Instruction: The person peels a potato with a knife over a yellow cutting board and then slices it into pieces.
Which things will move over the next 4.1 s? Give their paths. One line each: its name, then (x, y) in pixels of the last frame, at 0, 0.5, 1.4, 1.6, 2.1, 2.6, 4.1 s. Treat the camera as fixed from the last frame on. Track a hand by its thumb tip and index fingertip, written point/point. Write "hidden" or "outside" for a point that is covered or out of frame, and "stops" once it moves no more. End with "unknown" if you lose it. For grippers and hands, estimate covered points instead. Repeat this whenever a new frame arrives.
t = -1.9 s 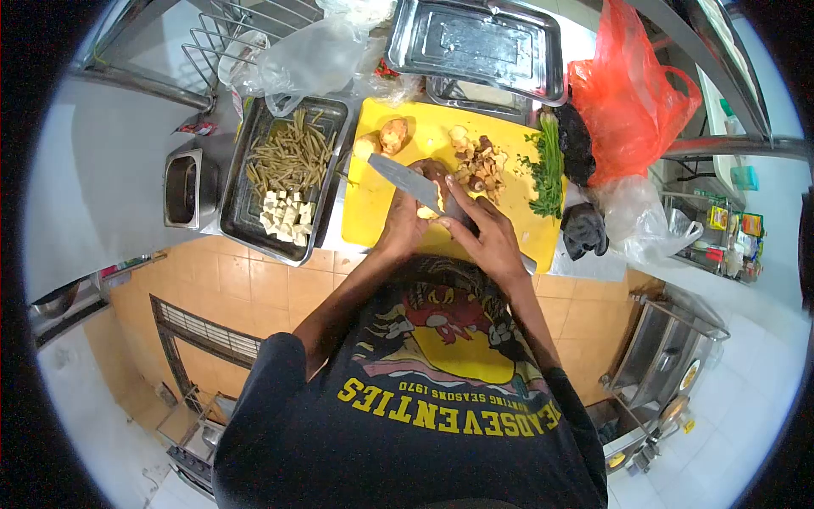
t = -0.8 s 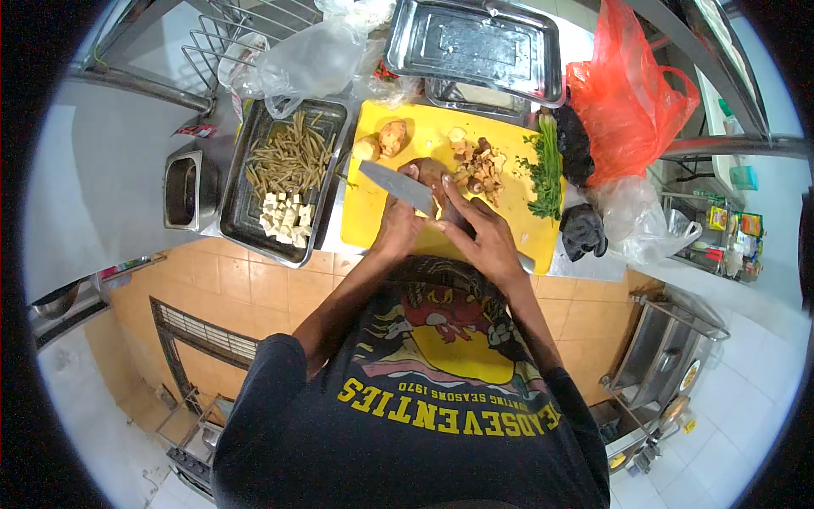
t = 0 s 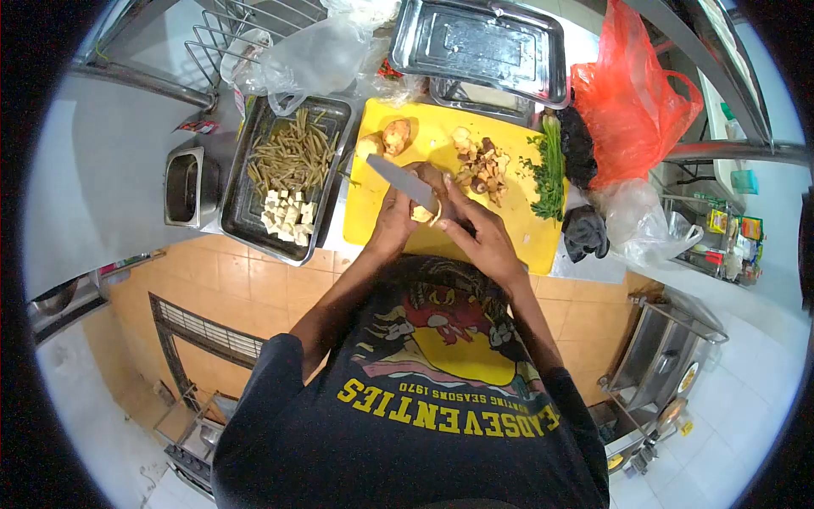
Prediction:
large kitchen knife: (440, 205) (435, 205) (468, 197) (458, 203) (446, 207) (444, 200) (449, 212)
left hand: (407, 173)/(419, 165) (419, 193)/(421, 174) (412, 169)/(440, 176) (411, 172)/(435, 172) (430, 203)/(422, 166) (425, 193)/(412, 158) (404, 168)/(441, 169)
right hand: (440, 221)/(450, 174) (443, 226)/(446, 181) (469, 202)/(473, 183) (456, 210)/(464, 172) (447, 220)/(449, 177) (442, 213)/(447, 172) (451, 227)/(456, 174)

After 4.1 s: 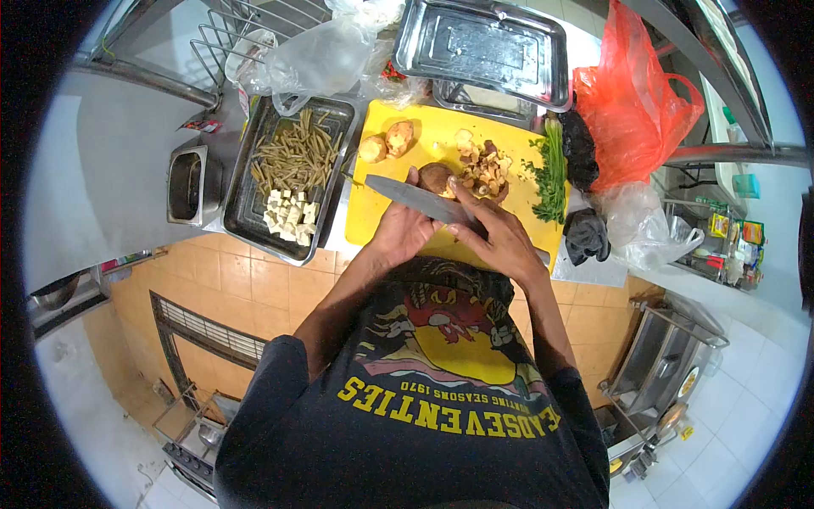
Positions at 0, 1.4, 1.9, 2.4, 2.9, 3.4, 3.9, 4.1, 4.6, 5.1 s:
large kitchen knife: (450, 213) (460, 190) (453, 211) (447, 214) (442, 210) (449, 210) (444, 214) stops
large potato: (435, 187) (445, 208) (434, 193) (430, 191) (428, 188) (432, 193) (430, 185) stops
left hand: (407, 169)/(443, 170) (432, 183)/(449, 175) (410, 172)/(435, 172) (413, 173)/(433, 169) (401, 173)/(419, 159) (410, 180)/(423, 160) (409, 192)/(419, 160) (424, 201)/(417, 161) (427, 214)/(419, 155) (434, 213)/(419, 160)
right hand: (453, 228)/(458, 175) (456, 206)/(466, 165) (453, 225)/(460, 183) (447, 227)/(453, 184) (439, 222)/(448, 178) (452, 222)/(455, 181) (452, 231)/(457, 185) (453, 227)/(456, 184) (448, 231)/(454, 181) (444, 230)/(450, 184)

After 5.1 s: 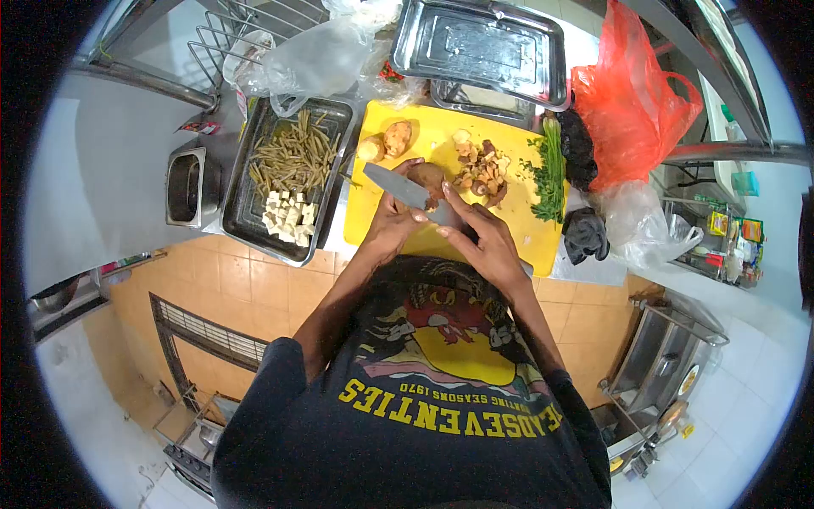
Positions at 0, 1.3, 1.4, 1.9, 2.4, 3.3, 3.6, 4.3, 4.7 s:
large kitchen knife: (440, 213) (446, 216) (444, 216) (442, 212) (446, 213) (443, 214) (438, 209) (467, 198) (447, 216)
large potato: (426, 187) (420, 195) (419, 195) (416, 197) (421, 200) (423, 200) (419, 203) (432, 198) (435, 193)
left hand: (432, 213)/(417, 160) (429, 212)/(417, 162) (429, 215)/(418, 166) (428, 211)/(418, 170) (432, 207)/(424, 169) (431, 215)/(425, 170) (433, 209)/(424, 172) (415, 185)/(429, 167) (402, 199)/(421, 165)
right hand: (442, 230)/(448, 184) (449, 234)/(456, 186) (449, 235)/(453, 187) (445, 228)/(449, 183) (450, 228)/(456, 184) (450, 228)/(454, 185) (444, 224)/(447, 182) (472, 198)/(478, 182) (448, 229)/(457, 186)

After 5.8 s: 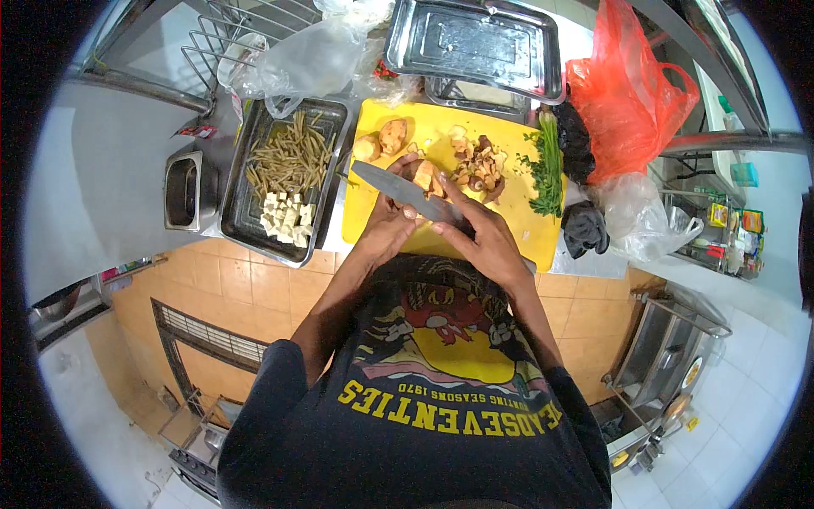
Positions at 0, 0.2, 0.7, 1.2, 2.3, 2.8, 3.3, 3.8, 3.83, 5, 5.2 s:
large kitchen knife: (436, 210) (434, 208) (435, 211) (457, 188) (442, 199) (464, 189) (441, 207) (432, 205) stops
left hand: (420, 205)/(411, 155) (422, 202)/(411, 154) (423, 203)/(415, 163) (405, 174)/(419, 158) (399, 173)/(414, 159) (383, 164)/(407, 152) (391, 171)/(416, 156) (415, 197)/(409, 155) (414, 197)/(407, 155) (427, 205)/(412, 159) (424, 201)/(407, 158)
right hand: (440, 224)/(446, 176) (436, 227)/(442, 178) (440, 225)/(444, 182) (458, 194)/(458, 168) (444, 215)/(449, 177) (465, 196)/(474, 165) (440, 222)/(451, 177) (438, 224)/(446, 182) (438, 224)/(446, 182) stops

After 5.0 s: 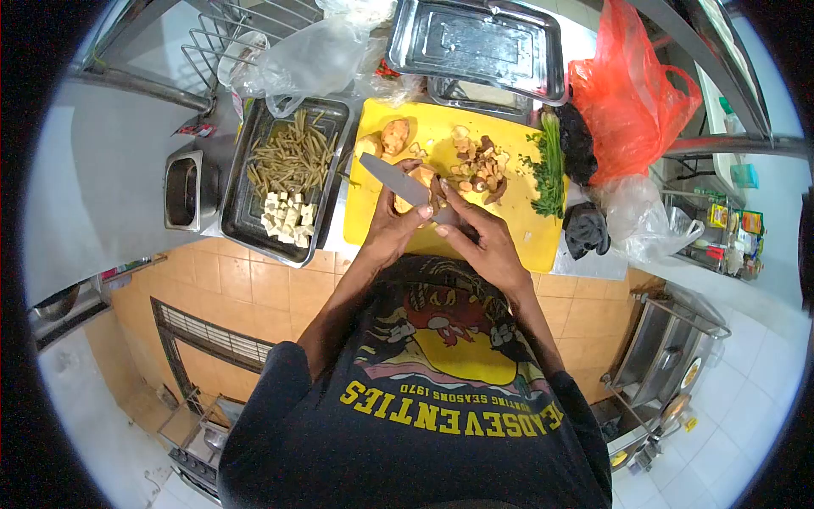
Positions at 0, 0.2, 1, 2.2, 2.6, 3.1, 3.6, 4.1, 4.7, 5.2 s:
large kitchen knife: (434, 206) (433, 205) (433, 199) (480, 193) (456, 201) (448, 207) (445, 212) (444, 213) (436, 216) (435, 214)
left hand: (430, 206)/(415, 160) (427, 203)/(410, 159) (429, 195)/(411, 161) (399, 171)/(418, 160) (404, 171)/(426, 159) (386, 173)/(419, 156) (394, 171)/(428, 164) (398, 173)/(428, 171) (371, 202)/(410, 155) (399, 167)/(419, 148)
right hand: (439, 229)/(446, 182) (438, 225)/(443, 185) (436, 216)/(446, 175) (487, 183)/(470, 199) (460, 200)/(460, 176) (448, 217)/(454, 179) (444, 228)/(454, 178) (444, 231)/(454, 179) (441, 233)/(452, 178) (439, 236)/(453, 176)

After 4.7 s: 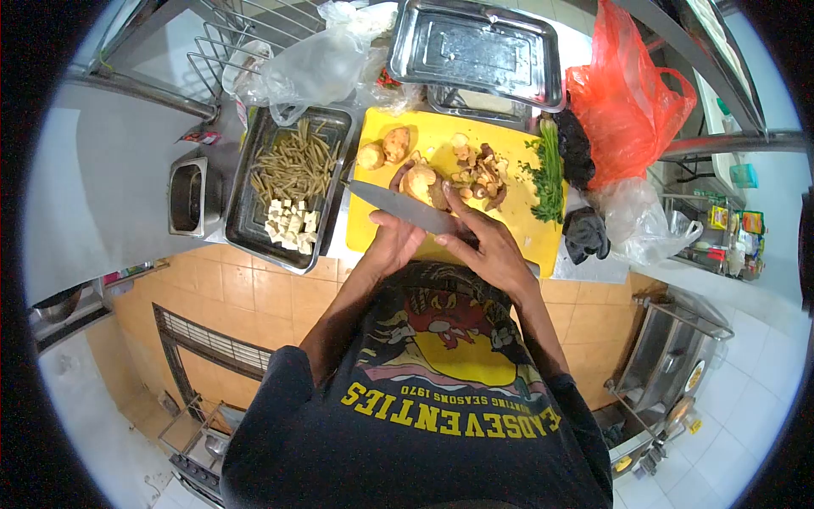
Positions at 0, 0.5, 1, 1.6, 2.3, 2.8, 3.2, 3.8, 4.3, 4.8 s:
large kitchen knife: (436, 221) (435, 220) (434, 213) (432, 207) (433, 203) (432, 202) (439, 202) (430, 208) (435, 207) (439, 201)
left hand: (373, 207)/(411, 162) (400, 174)/(420, 155) (402, 174)/(408, 158) (406, 178)/(414, 161) (406, 178)/(409, 159) (406, 184)/(410, 163) (409, 178)/(424, 158) (405, 182)/(409, 165) (408, 178)/(413, 166) (417, 189)/(414, 165)
right hand: (442, 238)/(451, 184) (439, 241)/(453, 182) (437, 229)/(449, 181) (440, 230)/(451, 179) (434, 223)/(447, 181) (438, 226)/(445, 184) (445, 226)/(454, 181) (438, 230)/(442, 185) (438, 223)/(446, 181) (437, 217)/(446, 178)

